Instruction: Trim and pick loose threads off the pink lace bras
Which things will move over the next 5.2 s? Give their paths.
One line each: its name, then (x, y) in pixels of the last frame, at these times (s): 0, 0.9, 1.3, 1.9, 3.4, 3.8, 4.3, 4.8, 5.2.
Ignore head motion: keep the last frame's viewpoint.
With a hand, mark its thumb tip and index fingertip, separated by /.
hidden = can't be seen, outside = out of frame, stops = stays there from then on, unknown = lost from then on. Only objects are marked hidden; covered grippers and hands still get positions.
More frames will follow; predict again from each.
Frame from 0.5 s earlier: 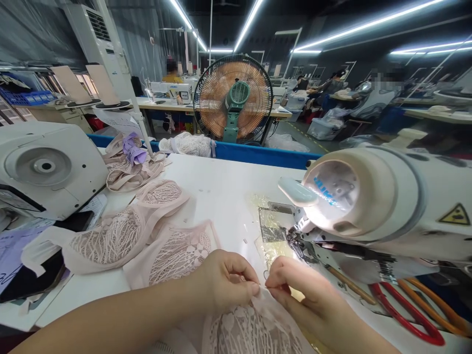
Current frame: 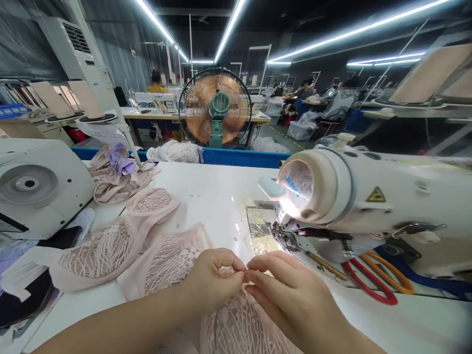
pink lace bra: (229, 323) (227, 321) (232, 320) (240, 321) (241, 323) (244, 323) (245, 326) (246, 328) (248, 329)
left hand: (245, 275)/(250, 281) (240, 268)/(244, 274) (235, 268)/(247, 277) (243, 273)/(248, 282) (239, 273)/(247, 277) (248, 280)/(257, 280) (245, 280)/(254, 281) (250, 282)/(259, 283) (251, 283)/(260, 285)

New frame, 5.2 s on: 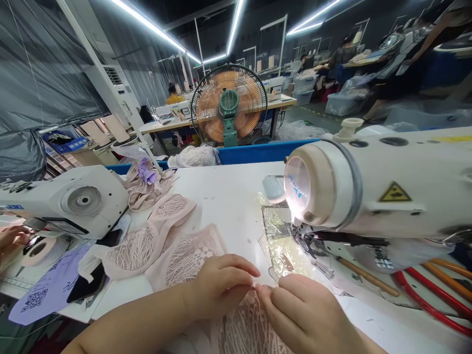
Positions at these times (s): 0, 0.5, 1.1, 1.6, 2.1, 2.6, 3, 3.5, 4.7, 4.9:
pink lace bra: (242, 328) (241, 331) (238, 329) (230, 336) (222, 341) (234, 331) (238, 316) (241, 313) (248, 313) (248, 312)
left hand: (251, 286)/(257, 288) (248, 290)/(253, 294) (247, 291)/(260, 289) (248, 284)/(257, 272) (242, 290)/(258, 288) (254, 286)/(255, 287) (254, 271)/(252, 278) (254, 267)/(250, 271) (277, 260)/(264, 265) (277, 260)/(264, 265)
right hand: (273, 299)/(265, 300) (274, 307)/(261, 303) (271, 299)/(255, 285) (272, 293)/(253, 280) (271, 302)/(249, 291) (256, 278)/(269, 294) (258, 268)/(269, 285) (267, 257)/(277, 276) (275, 243)/(283, 258) (276, 243)/(281, 256)

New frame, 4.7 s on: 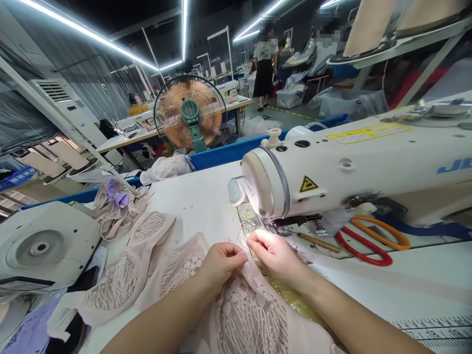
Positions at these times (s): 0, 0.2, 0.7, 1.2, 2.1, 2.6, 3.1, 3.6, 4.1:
left hand: (252, 255)/(244, 263) (252, 256)/(243, 263) (249, 257)/(249, 263) (248, 255)/(248, 261) (249, 259)/(246, 264) (247, 262)/(246, 267) (247, 267)/(247, 271) (248, 261)/(245, 267) (248, 267)/(248, 273)
right hand: (249, 240)/(257, 251) (250, 240)/(256, 251) (263, 269)/(255, 275) (264, 264)/(262, 274) (245, 248)/(248, 260) (256, 254)/(263, 263) (253, 242)/(257, 258) (257, 284)/(248, 290) (261, 254)/(263, 265)

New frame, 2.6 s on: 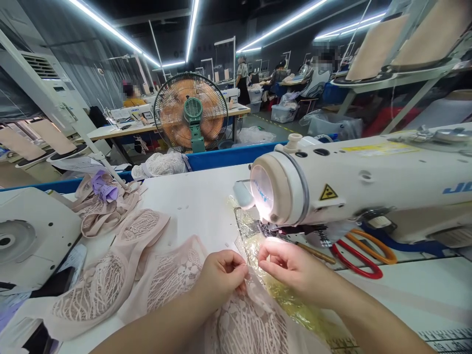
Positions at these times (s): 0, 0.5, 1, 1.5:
pink lace bra: (236, 321) (236, 322) (231, 327) (233, 331)
right hand: (259, 261)/(266, 270) (257, 248)/(261, 265) (259, 293)/(248, 299) (267, 262)/(267, 273)

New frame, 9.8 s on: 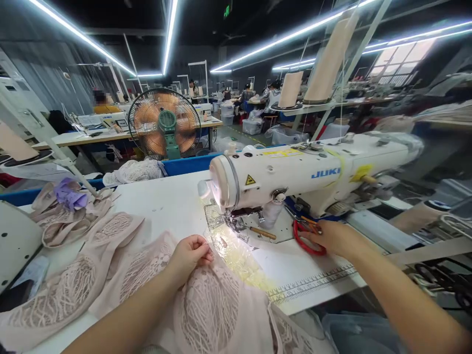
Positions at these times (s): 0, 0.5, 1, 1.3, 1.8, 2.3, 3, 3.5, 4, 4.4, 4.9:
pink lace bra: (203, 303) (199, 308) (195, 310) (197, 311) (196, 310) (195, 302) (189, 311) stops
left hand: (215, 244)/(208, 250) (217, 250)/(211, 247) (209, 253)/(206, 250) (207, 257)/(203, 254) (206, 258)/(205, 253) (199, 246)/(200, 235) (200, 275)/(198, 287) (197, 271)/(195, 281) (194, 265)/(195, 273) (193, 262)/(196, 271) (192, 258)/(191, 270)

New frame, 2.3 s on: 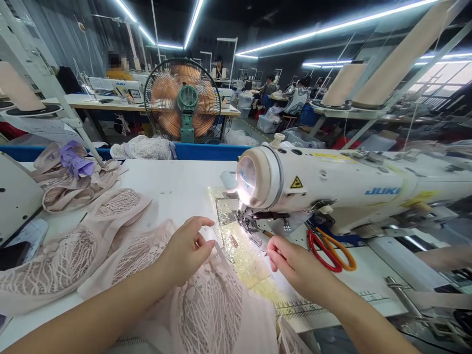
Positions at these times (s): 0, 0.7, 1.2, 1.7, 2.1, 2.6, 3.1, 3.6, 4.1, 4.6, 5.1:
pink lace bra: (203, 301) (194, 308) stops
thin pale thread: hidden hidden hidden (207, 265) (209, 264) (206, 267) (203, 270) (199, 273) (200, 270) (200, 265) (207, 260)
left hand: (216, 243)/(215, 229) (213, 275)/(209, 287) (209, 269)/(205, 279) (207, 261)/(206, 271) (205, 257)/(207, 268) (205, 253)/(202, 265) (208, 258)/(203, 272) (207, 258)/(210, 274) (204, 259)/(210, 272) (209, 262)/(211, 271) (208, 260)/(204, 269)
right hand: (271, 251)/(274, 262) (244, 270)/(252, 281) (214, 272)/(218, 280) (214, 259)/(216, 271) (217, 258)/(219, 269) (227, 246)/(223, 247) unknown

